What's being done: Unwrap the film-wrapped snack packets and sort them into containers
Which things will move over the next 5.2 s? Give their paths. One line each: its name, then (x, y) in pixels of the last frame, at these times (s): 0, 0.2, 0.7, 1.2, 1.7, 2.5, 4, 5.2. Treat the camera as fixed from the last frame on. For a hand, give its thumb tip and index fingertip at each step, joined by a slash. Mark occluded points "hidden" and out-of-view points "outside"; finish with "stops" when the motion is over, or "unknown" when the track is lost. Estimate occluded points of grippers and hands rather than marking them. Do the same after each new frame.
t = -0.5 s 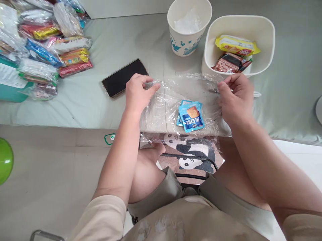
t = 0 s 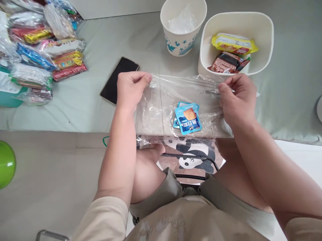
clear plastic film sheet: (176, 104) (175, 106) (171, 108) (170, 101) (171, 104) (174, 98) (180, 101) (170, 108)
pair of blue snack packets: (187, 118) (187, 118) (187, 118) (187, 118) (187, 118) (187, 118) (195, 120) (240, 52)
black smartphone: (117, 79) (124, 70) (120, 79) stops
left hand: (152, 73)/(149, 82) (150, 80)/(138, 82) (152, 82)/(147, 82) (134, 75)/(128, 75) (145, 77)/(140, 82) (128, 71)/(125, 68) (177, 99)/(180, 99) (190, 118)/(190, 95)

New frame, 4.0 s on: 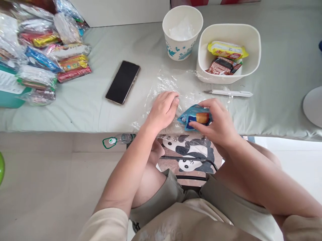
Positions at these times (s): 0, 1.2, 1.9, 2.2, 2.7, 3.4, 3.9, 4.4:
clear plastic film sheet: (180, 100) (170, 108) (187, 111) (189, 120) (197, 129) (174, 129) stops
pair of blue snack packets: (196, 117) (233, 57) (237, 57) stops
left hand: (178, 98)/(180, 99) (190, 117)/(190, 96) (177, 120)/(177, 110) (208, 193)/(191, 143) (156, 146)/(161, 151) (135, 138)/(135, 147) (143, 153)/(141, 156) (144, 154)/(156, 154)
right hand: (192, 122)/(197, 107) (233, 71)/(238, 37) (215, 108)/(227, 108) (220, 105)/(228, 107) (252, 127)/(253, 128) (194, 115)/(202, 117) (192, 105)/(200, 107) (196, 106)/(201, 101)

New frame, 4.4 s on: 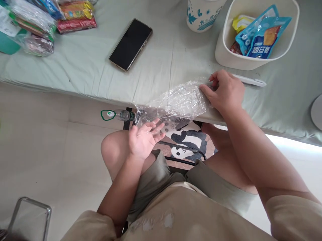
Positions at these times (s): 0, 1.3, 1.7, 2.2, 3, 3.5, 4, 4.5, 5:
clear plastic film sheet: (175, 106) (246, 154) (242, 115) (204, 96) (208, 100) (208, 88) (208, 83) (206, 83) (214, 85)
left hand: (141, 123)/(152, 128) (181, 130)/(176, 94) (208, 82)/(200, 86) (199, 57)/(178, 79) (200, 83)/(195, 83) (192, 85)/(191, 64) (196, 66)/(192, 71) (199, 73)/(189, 72) (202, 79)/(196, 79)
right hand: (203, 88)/(209, 84) (236, 91)/(231, 100) (237, 86)/(235, 83) (213, 85)/(230, 73) (212, 82)/(217, 91) (216, 79)/(218, 89) (216, 82)/(215, 91) (216, 81)/(216, 90) (230, 72)/(228, 82)

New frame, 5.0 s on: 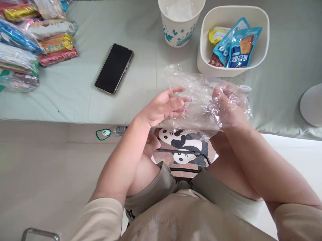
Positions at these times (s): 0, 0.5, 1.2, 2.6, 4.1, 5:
clear plastic film sheet: (200, 102) (213, 98) (223, 101) (196, 116) (198, 91) (197, 89)
left hand: (187, 100)/(183, 95) (183, 105)/(183, 82) (199, 111)/(190, 91) (183, 91)/(176, 101) (180, 92)/(174, 76) (190, 109)/(182, 95)
right hand: (213, 90)/(214, 96) (228, 83)/(227, 91) (228, 91)/(220, 111) (217, 98)/(210, 107) (207, 96)/(211, 97) (204, 95)/(209, 92)

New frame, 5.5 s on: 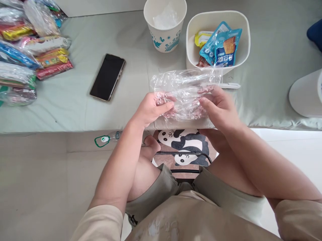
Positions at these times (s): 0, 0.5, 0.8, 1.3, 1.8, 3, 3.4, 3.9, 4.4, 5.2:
clear plastic film sheet: (185, 92) (189, 107) (180, 105) (178, 109) (178, 111) hidden hidden hidden hidden hidden
white utility knife: (218, 86) (218, 86) (218, 86) (218, 86) (218, 86) (218, 86) hidden hidden hidden (211, 87)
film-wrapped white and yellow snack bundle: (48, 44) (48, 44) (48, 44) (48, 44) (48, 44) (48, 44) (50, 57) (69, 71) (103, 76) (169, 87)
film-wrapped red and orange snack bundle: (53, 63) (53, 63) (53, 63) (53, 63) (53, 63) (53, 63) (53, 73) (68, 87) (70, 90) (70, 90)
left hand: (176, 103)/(172, 101) (165, 93)/(164, 100) (165, 106)/(165, 96) (162, 90)/(157, 74) (177, 107)/(181, 103) (97, 71)/(113, 81) (71, 82)/(89, 90) (68, 80)/(86, 88) (79, 77)/(91, 88) (165, 74)/(173, 79)
right hand: (193, 99)/(197, 96) (211, 95)/(207, 102) (196, 107)/(202, 93) (180, 124)/(187, 126) (183, 109)/(182, 105) unknown

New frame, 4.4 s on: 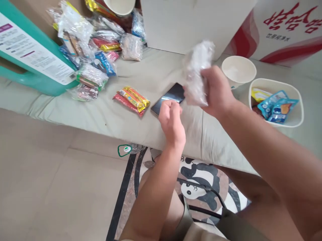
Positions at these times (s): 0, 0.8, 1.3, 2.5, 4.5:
white utility knife: hidden (257, 131) (248, 137) (255, 135) (255, 135)
film-wrapped white and yellow snack bundle: (165, 95) (229, 122) (238, 129) (227, 125) (250, 129)
left hand: (178, 101)/(180, 110) (245, 117)/(236, 118) (254, 127)/(245, 124) (230, 114)/(232, 111) (239, 128)/(245, 130)

